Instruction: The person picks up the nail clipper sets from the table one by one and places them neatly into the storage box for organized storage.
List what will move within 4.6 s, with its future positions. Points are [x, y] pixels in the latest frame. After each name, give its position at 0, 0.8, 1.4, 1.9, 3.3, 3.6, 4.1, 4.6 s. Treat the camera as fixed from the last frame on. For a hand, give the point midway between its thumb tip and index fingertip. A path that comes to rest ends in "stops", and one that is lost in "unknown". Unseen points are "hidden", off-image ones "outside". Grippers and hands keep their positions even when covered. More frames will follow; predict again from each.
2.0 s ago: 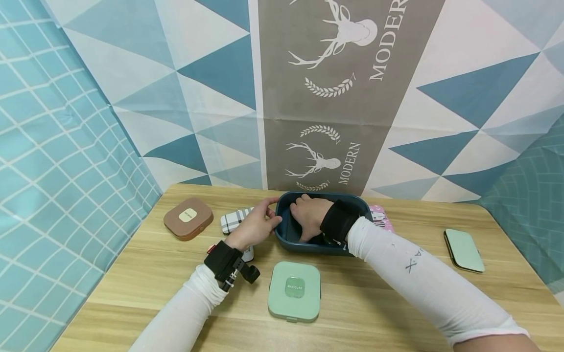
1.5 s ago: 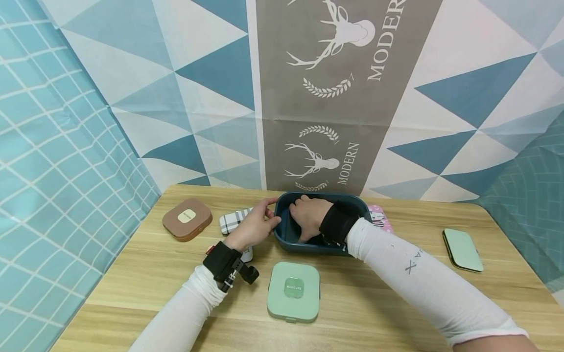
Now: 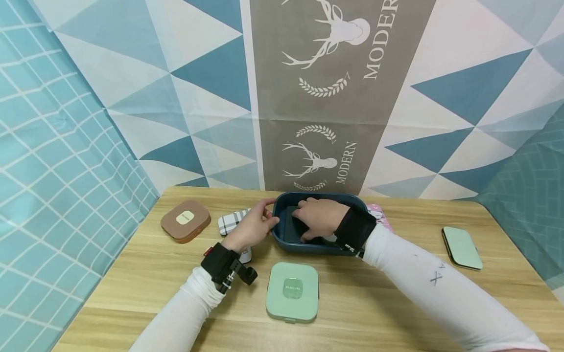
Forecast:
right hand: [293, 231] [301, 213] [313, 202] [326, 195] [363, 195] [367, 197] [371, 202] [371, 212]

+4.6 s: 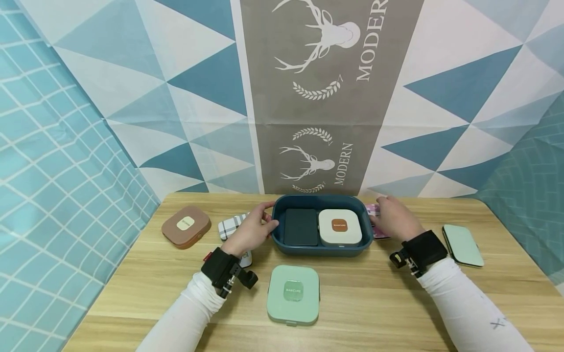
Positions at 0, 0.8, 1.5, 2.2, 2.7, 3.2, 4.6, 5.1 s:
pink cartoon nail clipper case: [377, 221] [376, 218] [376, 219] [376, 214] [378, 207] [378, 200] [375, 194] [373, 192]
right hand: [370, 212] [371, 217] [372, 220] [371, 218] [376, 210] [377, 202] [375, 195] [373, 194]

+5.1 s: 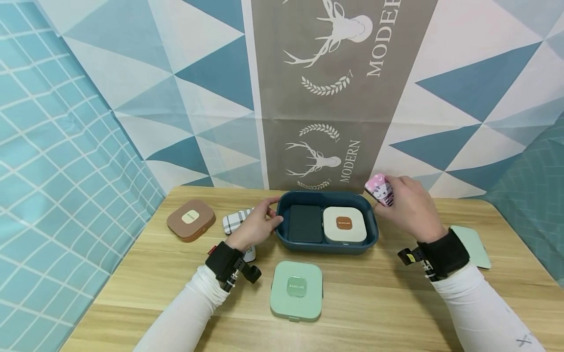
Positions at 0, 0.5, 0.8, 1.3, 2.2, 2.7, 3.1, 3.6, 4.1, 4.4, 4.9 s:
pink cartoon nail clipper case: [381, 191] [373, 189] [367, 189] [357, 191] [344, 197] [342, 202] [340, 204] [339, 207] stops
right hand: [380, 192] [371, 190] [366, 191] [357, 191] [342, 197] [337, 204] [336, 206] [334, 209] [332, 212] stops

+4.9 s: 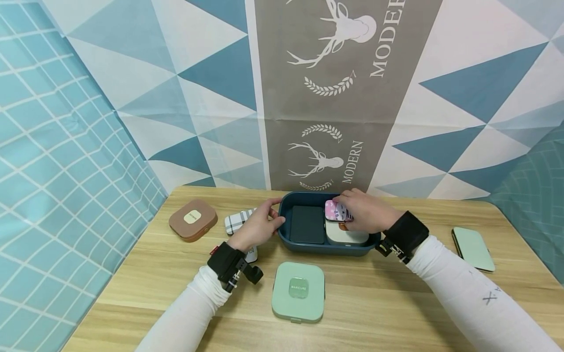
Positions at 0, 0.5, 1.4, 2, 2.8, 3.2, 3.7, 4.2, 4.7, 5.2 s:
right hand: [334, 214] [335, 216] [336, 216] [336, 217] [336, 219] [340, 218] [344, 214] [351, 209] [367, 205] [382, 201]

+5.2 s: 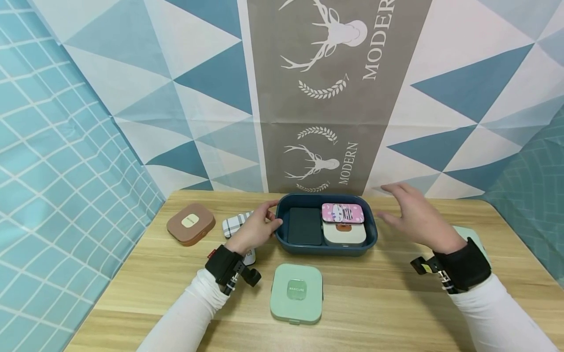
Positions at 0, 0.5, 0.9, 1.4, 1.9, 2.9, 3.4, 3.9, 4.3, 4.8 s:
right hand: [377, 201] [400, 201] [414, 203] [429, 208] [446, 215] [460, 241] [461, 247] stops

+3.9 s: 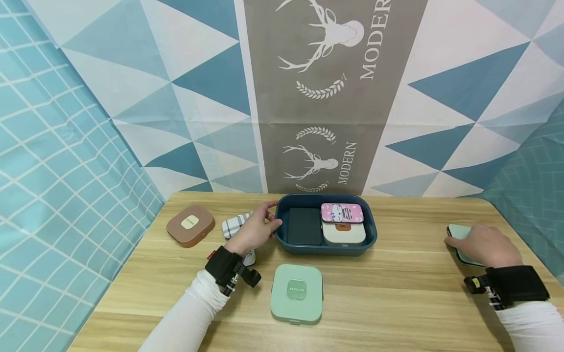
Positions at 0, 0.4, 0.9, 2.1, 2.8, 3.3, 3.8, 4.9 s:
flat mint green rectangular nail clipper case: [466, 244] [466, 245] [465, 245] [459, 236] [453, 227] [449, 222] [439, 216] [418, 206]
right hand: [458, 249] [459, 248] [459, 248] [453, 239] [449, 227] [443, 223] [435, 216] [414, 204]

